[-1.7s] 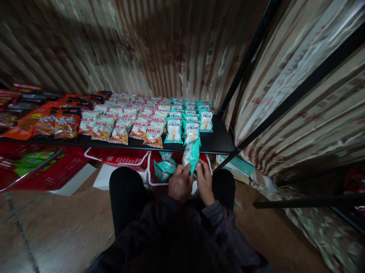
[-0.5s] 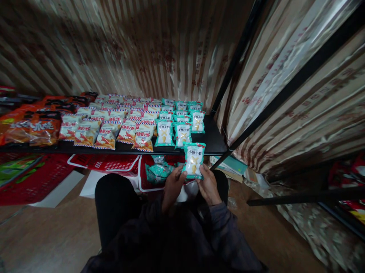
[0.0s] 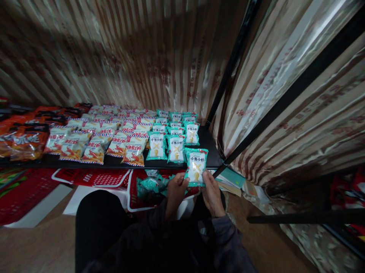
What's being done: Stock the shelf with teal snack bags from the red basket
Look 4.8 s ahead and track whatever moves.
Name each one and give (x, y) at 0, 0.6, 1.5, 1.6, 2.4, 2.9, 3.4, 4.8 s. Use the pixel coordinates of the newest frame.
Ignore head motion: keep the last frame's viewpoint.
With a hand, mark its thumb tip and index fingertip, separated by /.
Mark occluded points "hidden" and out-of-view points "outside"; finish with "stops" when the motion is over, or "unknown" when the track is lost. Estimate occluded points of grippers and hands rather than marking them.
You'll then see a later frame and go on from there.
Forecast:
teal snack bag: (196, 167) (199, 145) (193, 141) (193, 141) (192, 142) (192, 141) (193, 142) (193, 144)
left hand: (189, 178)/(190, 177) (195, 162)/(191, 151) (197, 160)/(190, 147) (196, 160)/(190, 147) (197, 158)/(191, 147) (198, 158)/(192, 147) (198, 162)/(194, 150) unknown
right hand: (203, 173)/(200, 167) (202, 150)/(205, 144) (196, 147)/(197, 145) (195, 147)/(197, 145) (194, 149)/(195, 143) (194, 149)/(196, 143) (198, 151)/(200, 146) (155, 181)/(154, 183)

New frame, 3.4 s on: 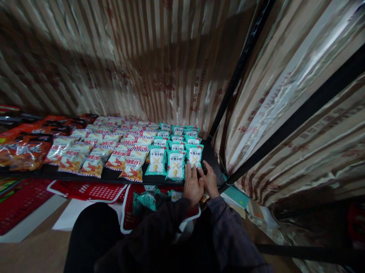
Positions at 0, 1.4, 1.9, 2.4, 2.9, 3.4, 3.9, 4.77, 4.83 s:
teal snack bag: hidden (154, 208) (155, 207) (154, 216) (158, 214) (164, 208) (166, 207) (160, 204) (158, 201)
right hand: (199, 167)/(202, 161) (153, 196)/(152, 199) (156, 198)/(153, 201) (161, 200)/(160, 200) (166, 196)/(166, 196) (171, 188)/(174, 188) (174, 185)/(177, 184) (176, 191)/(171, 189) (173, 197)/(168, 195)

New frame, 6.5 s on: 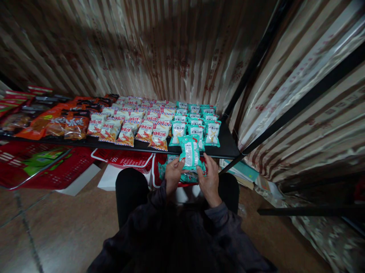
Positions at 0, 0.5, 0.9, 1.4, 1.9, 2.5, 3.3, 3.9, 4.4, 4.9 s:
teal snack bag: (190, 154) (191, 154) (193, 155) (189, 157) (191, 160) (186, 164) (192, 170) (192, 170) (181, 160) (184, 157)
left hand: (187, 160)/(186, 157) (190, 162)/(188, 157) (193, 168)/(193, 159) (192, 173)/(195, 162) (182, 163)/(181, 157) (180, 149)/(179, 154) (188, 160)/(187, 161) (188, 171)/(186, 169) (177, 161)/(177, 161) (181, 163)/(179, 163)
right hand: (199, 167)/(204, 155) (199, 169)/(194, 156) (198, 172)/(199, 157) (197, 176)/(198, 177) (196, 173)/(191, 166) (196, 173)/(192, 168) unknown

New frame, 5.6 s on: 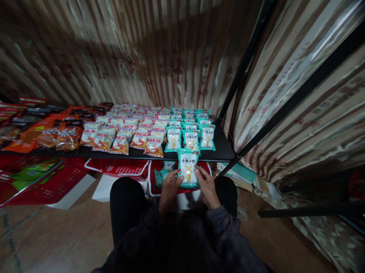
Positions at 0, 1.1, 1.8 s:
teal snack bag: (188, 168) (195, 168) (210, 160)
left hand: (185, 176)/(180, 171) (193, 175)/(189, 172) (206, 166)/(204, 164)
right hand: (195, 170)/(193, 167) (202, 170)/(200, 167) (214, 164)/(214, 161)

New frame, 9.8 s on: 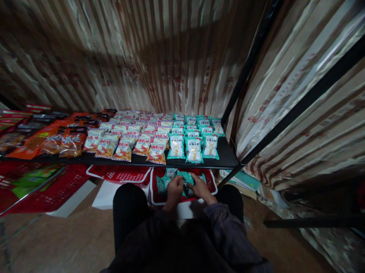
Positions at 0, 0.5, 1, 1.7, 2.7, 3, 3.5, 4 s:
teal snack bag: (185, 180) (186, 180) (188, 181) (187, 185) (186, 184) (182, 180) (181, 177) (186, 171)
left hand: (180, 181)/(183, 177) (178, 178)/(178, 177) (182, 177)/(180, 174) (184, 176)/(183, 173) (182, 170)/(180, 173) (176, 167)/(176, 170) (174, 163)/(173, 170) (179, 178)/(178, 177)
right hand: (189, 185)/(185, 174) (187, 183)/(186, 174) (188, 182)/(186, 175) (192, 177)/(187, 173) (191, 172)/(187, 173) (189, 182)/(185, 176) (187, 190)/(186, 177) (189, 185)/(190, 176)

